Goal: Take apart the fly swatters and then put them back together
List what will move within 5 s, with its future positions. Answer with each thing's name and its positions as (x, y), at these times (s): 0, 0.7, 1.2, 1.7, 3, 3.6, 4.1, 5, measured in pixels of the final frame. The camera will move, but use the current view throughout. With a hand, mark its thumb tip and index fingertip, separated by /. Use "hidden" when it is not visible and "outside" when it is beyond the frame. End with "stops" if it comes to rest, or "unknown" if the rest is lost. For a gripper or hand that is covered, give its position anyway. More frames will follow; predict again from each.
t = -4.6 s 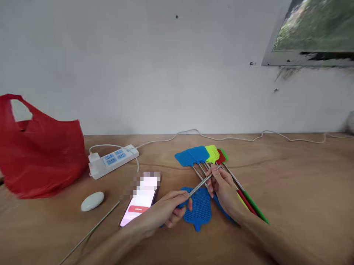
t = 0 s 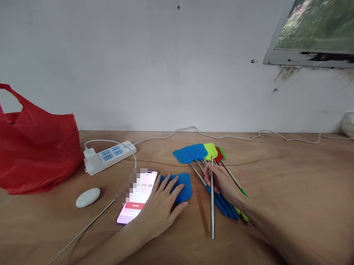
telescopic metal rod: (212, 197) (197, 194) (194, 183) (193, 184) (188, 186) (191, 197) (189, 199) (208, 203)
left hand: (187, 203)/(187, 185) (183, 188)/(180, 192) (169, 186)/(168, 189) (169, 187)/(162, 197) (163, 186)/(156, 196) (175, 199)/(168, 209) (176, 201)/(171, 210) (148, 209)/(135, 181)
right hand: (206, 163)/(206, 175) (196, 197)/(198, 208) (204, 184)/(206, 187) (210, 176)/(217, 188) (210, 182)/(212, 190) (205, 202)/(202, 204) (196, 201)/(199, 204) (203, 197)/(193, 178)

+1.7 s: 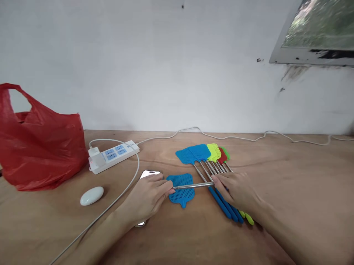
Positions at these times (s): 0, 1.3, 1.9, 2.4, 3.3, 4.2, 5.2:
telescopic metal rod: (196, 185) (191, 187) (194, 199) (192, 200) (211, 205) (207, 203) (204, 203)
blue handle grip: hidden (161, 188) (161, 188) (161, 188) (161, 188) (161, 188) (154, 180)
blue swatter head: (181, 189) (181, 189) (181, 189) (181, 189) (181, 189) (181, 189) (168, 178)
smartphone with lit screen: (145, 197) (145, 197) (145, 197) (145, 197) (144, 197) (137, 186) (136, 188)
left hand: (172, 188)/(165, 197) (166, 186)/(159, 197) (177, 200)/(171, 210) (179, 202)/(174, 211) (151, 210)/(138, 181) (163, 200)/(160, 181) (166, 197)/(178, 180)
right hand: (213, 178)/(221, 190) (214, 184)/(216, 193) (209, 205)/(206, 206) (200, 203)/(202, 206) (206, 198)/(196, 180) (203, 197)/(196, 187) (199, 198)/(195, 188)

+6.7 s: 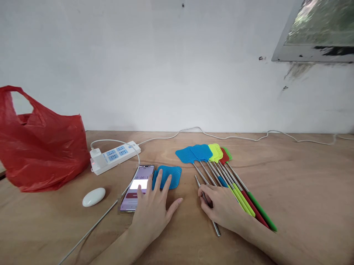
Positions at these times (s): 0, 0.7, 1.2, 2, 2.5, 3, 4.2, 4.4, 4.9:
telescopic metal rod: (207, 205) (205, 206) (194, 208) (225, 209) stops
blue swatter head: (185, 155) (185, 155) (185, 155) (188, 145) (176, 142) (169, 183) (174, 207) (176, 209) (165, 202)
telescopic metal rod: (201, 174) (201, 174) (201, 174) (205, 168) (198, 167) (205, 180) (218, 195) (220, 191) (235, 170)
blue handle grip: hidden hidden hidden (226, 201) (219, 192) (231, 177) (250, 189) (250, 182) (265, 165)
left hand: (179, 197)/(170, 177) (181, 200)/(174, 181) (174, 193)/(174, 178) (185, 214)/(197, 213) (177, 192)/(183, 196) (170, 180)/(168, 161) (177, 188)/(175, 192) (177, 189)/(175, 195) (169, 184)/(169, 189)
right hand: (205, 199)/(201, 199) (204, 203)/(201, 203) (199, 200)/(194, 200) (214, 182)/(221, 187) (209, 184)/(215, 187) (221, 179)/(223, 179) (205, 197)/(203, 198) (208, 195)/(206, 198) (225, 174)/(222, 178)

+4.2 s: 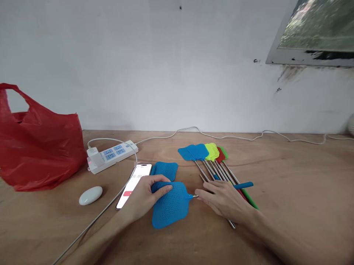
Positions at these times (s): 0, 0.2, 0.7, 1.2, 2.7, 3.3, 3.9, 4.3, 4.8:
blue swatter head: (171, 204) (173, 206) (162, 199) (169, 174) (167, 171) stops
telescopic metal rod: (213, 191) (215, 188) (230, 168) (222, 176) (225, 178) (240, 173) (204, 188) (199, 189) (202, 182)
blue handle grip: (243, 185) (243, 179) (258, 163) (252, 178) (250, 186) (215, 206) (178, 204) (173, 199) (176, 193)
left hand: (173, 185)/(172, 189) (174, 186)/(172, 192) (166, 181)/(165, 187) (156, 175)/(163, 176) (173, 191)/(172, 181) (184, 200)/(187, 194) (183, 204)/(187, 204) (181, 198)/(182, 201) (185, 189)/(182, 199)
right hand: (201, 194)/(199, 195) (203, 192)/(202, 195) (220, 172)/(218, 176) (214, 178)/(212, 181) (217, 178)/(210, 176) (248, 158)/(241, 174) (209, 179)/(201, 188) (202, 184)/(195, 188) (210, 176)/(202, 180)

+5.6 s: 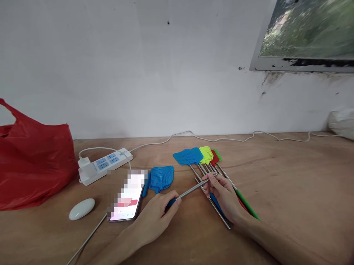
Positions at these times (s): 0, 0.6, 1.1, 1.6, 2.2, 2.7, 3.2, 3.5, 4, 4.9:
telescopic metal rod: (196, 186) (206, 187) (205, 189) (206, 190) (205, 190) (190, 199) (191, 199) (192, 198) stops
blue handle grip: (169, 204) (167, 194) (175, 207) (176, 207) (151, 184) (148, 189) stops
left hand: (181, 200)/(175, 212) (171, 193)/(178, 203) (169, 186)/(169, 183) (174, 213)/(173, 216) (158, 185)/(157, 183) (189, 207)/(182, 222) (189, 205)/(186, 219) (189, 203)/(184, 220) (190, 204)/(182, 220) (189, 207)/(182, 226)
right hand: (210, 175)/(204, 181) (218, 167)/(214, 176) (215, 168)/(212, 177) (215, 168)/(212, 178) (215, 168)/(212, 178) (200, 184)/(196, 186) (199, 188)/(196, 193) (201, 184)/(198, 189) (210, 173)/(206, 179) (200, 184)/(198, 191)

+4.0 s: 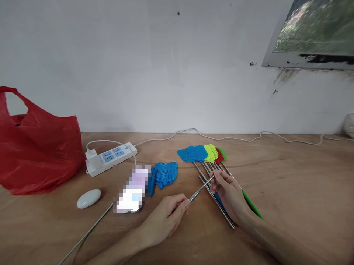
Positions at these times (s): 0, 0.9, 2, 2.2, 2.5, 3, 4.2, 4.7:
telescopic metal rod: (198, 192) (199, 195) (199, 197) (198, 201) stops
right hand: (216, 171)/(211, 177) (205, 182)/(203, 188) (206, 185)/(204, 191) (204, 188)/(202, 193) stops

